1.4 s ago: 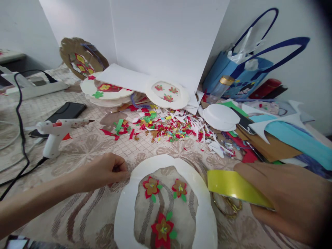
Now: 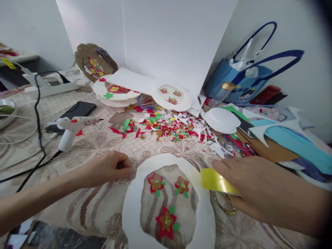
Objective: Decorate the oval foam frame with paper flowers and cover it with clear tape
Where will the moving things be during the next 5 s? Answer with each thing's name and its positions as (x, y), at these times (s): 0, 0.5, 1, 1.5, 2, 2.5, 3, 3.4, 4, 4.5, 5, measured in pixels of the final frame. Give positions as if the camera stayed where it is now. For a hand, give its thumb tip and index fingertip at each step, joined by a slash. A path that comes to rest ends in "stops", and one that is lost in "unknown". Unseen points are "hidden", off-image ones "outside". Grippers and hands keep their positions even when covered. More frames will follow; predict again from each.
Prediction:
yellowish roll of clear tape: (222, 182) (221, 185) (224, 184) (226, 183) (228, 185) (228, 184) (229, 186) (234, 185) (248, 187) (258, 194) (250, 186)
left hand: (132, 170)/(125, 175) (143, 211)/(158, 176) (132, 213)/(146, 177) (166, 214)/(180, 178) (160, 211)/(175, 177) (146, 216)/(161, 177) (214, 228)/(208, 181) (212, 227)/(207, 182) (210, 223)/(210, 190) (261, 206)/(250, 167) (272, 207)/(253, 169)

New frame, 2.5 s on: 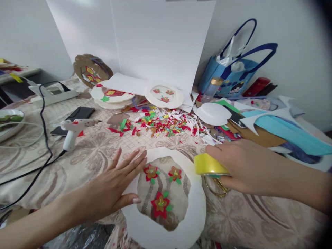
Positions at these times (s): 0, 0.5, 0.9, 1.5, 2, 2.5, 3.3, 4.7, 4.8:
yellowish roll of clear tape: (212, 166) (212, 168) (216, 167) (228, 167) (235, 171) (232, 166) (220, 162) (225, 152) (224, 153)
left hand: (140, 198)/(152, 164) (200, 204)/(197, 168) (199, 204)/(197, 168) (197, 201)/(200, 175) (235, 179)/(229, 149) (242, 177)/(231, 151) (196, 165)/(199, 168) (196, 167)/(198, 161) (198, 164)/(199, 149)
right hand: (224, 171)/(218, 167) (227, 170)/(218, 166) (226, 170)/(218, 162) (235, 176)/(223, 147) (274, 167)/(263, 148) (240, 177)/(245, 155) (230, 170)/(233, 150) (243, 155)/(236, 137) (243, 156)/(235, 138)

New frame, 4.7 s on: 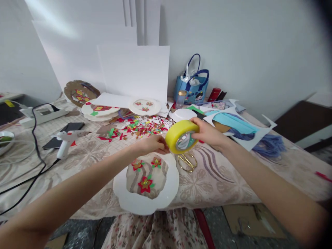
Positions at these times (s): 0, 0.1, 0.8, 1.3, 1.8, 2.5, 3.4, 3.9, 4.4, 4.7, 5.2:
white oval foam frame with three red paper flowers: (146, 179) (146, 179) (146, 179) (146, 179) (146, 179) (146, 179) (151, 179) (149, 180) (152, 178) (153, 178) (155, 176)
yellowish roll of clear tape: (183, 137) (182, 138) (180, 138) (177, 137) (177, 138) (176, 139) (175, 140) (173, 135) stops
gold-handled scissors: (185, 160) (185, 160) (185, 160) (197, 161) (196, 181) (187, 175) (187, 173) (188, 173) (190, 171) stops
left hand: (167, 151)/(169, 147) (165, 147)/(168, 138) (178, 139)/(173, 138) (176, 140)/(171, 138) (176, 141)/(172, 138) (176, 142)/(170, 141) (175, 144)/(171, 142) (174, 138)/(169, 137) stops
right hand: (192, 136)/(187, 126) (192, 137)/(186, 127) (200, 143)/(197, 143) (203, 170)/(200, 165) (200, 193)/(202, 186) (188, 182)/(192, 180) (188, 176)/(191, 181) (190, 178)/(193, 181) (189, 176)/(195, 177) (191, 173)/(195, 177) (191, 172)/(196, 176)

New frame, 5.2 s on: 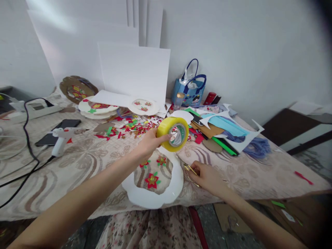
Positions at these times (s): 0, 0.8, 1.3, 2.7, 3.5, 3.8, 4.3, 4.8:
white oval foam frame with three red paper flowers: (153, 176) (153, 176) (153, 176) (153, 176) (153, 176) (154, 173) (148, 171) (149, 178)
yellowish roll of clear tape: (173, 134) (171, 130) (171, 130) (214, 144) (215, 155) (218, 156) stops
gold-handled scissors: (188, 168) (192, 168) (188, 164) (203, 170) stops
left hand: (173, 136)/(168, 135) (171, 132)/(167, 131) (172, 133)/(166, 132) (175, 132)/(173, 125) (120, 172)/(120, 163) (123, 169)/(121, 161) (131, 171)/(129, 166) (127, 179)/(125, 164)
right hand: (188, 171)/(192, 174) (192, 171)/(196, 173) (189, 166)/(192, 167) (224, 143)/(226, 142) (218, 160)/(217, 158) (181, 177)/(179, 172) (191, 168)/(189, 164) (196, 165)/(188, 159)

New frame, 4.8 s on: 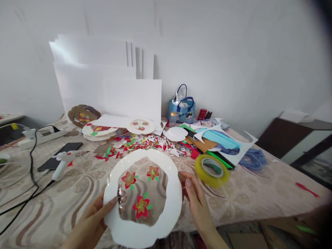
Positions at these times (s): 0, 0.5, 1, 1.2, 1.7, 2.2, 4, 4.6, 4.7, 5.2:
white oval foam frame with three red paper flowers: (143, 196) (143, 197) (144, 198) (145, 200) (144, 203) (148, 207) (115, 223) (114, 221) (114, 221) (117, 220)
gold-handled scissors: (186, 184) (186, 184) (186, 184) (186, 184) (186, 184) hidden (192, 195) (189, 200) (189, 200) (186, 203)
left hand: (122, 198)/(122, 184) (120, 202)/(116, 187) (120, 205)/(115, 187) (121, 206)/(119, 188) (120, 209)/(120, 194) (124, 208)/(126, 200) (142, 196)/(144, 195) (145, 198)/(144, 197) (145, 199)/(143, 198) (147, 199)/(146, 198)
right hand: (187, 180)/(181, 175) (182, 190)/(180, 171) (179, 176)/(175, 161) (179, 174)/(173, 161) (179, 177)/(178, 164) (181, 183)/(177, 173) (201, 209)/(198, 202) (202, 214)/(203, 209) (204, 212)/(204, 210) (195, 216)/(200, 217)

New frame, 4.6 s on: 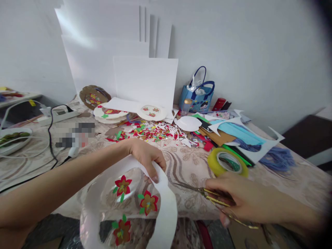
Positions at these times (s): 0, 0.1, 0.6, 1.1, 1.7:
white oval foam frame with three red paper flowers: (129, 207) (129, 207) (131, 207) (132, 207) (146, 203)
gold-handled scissors: (213, 197) (213, 198) (209, 200) (210, 200) (193, 170)
left hand: (160, 187)/(158, 186) (160, 189)/(157, 186) (162, 189)/(161, 188) (161, 188)/(159, 185) (161, 170)/(159, 170)
right hand: (221, 211)/(223, 206) (223, 209)/(224, 208) (213, 212)/(219, 214) (206, 207)/(216, 211) (195, 173)/(194, 172)

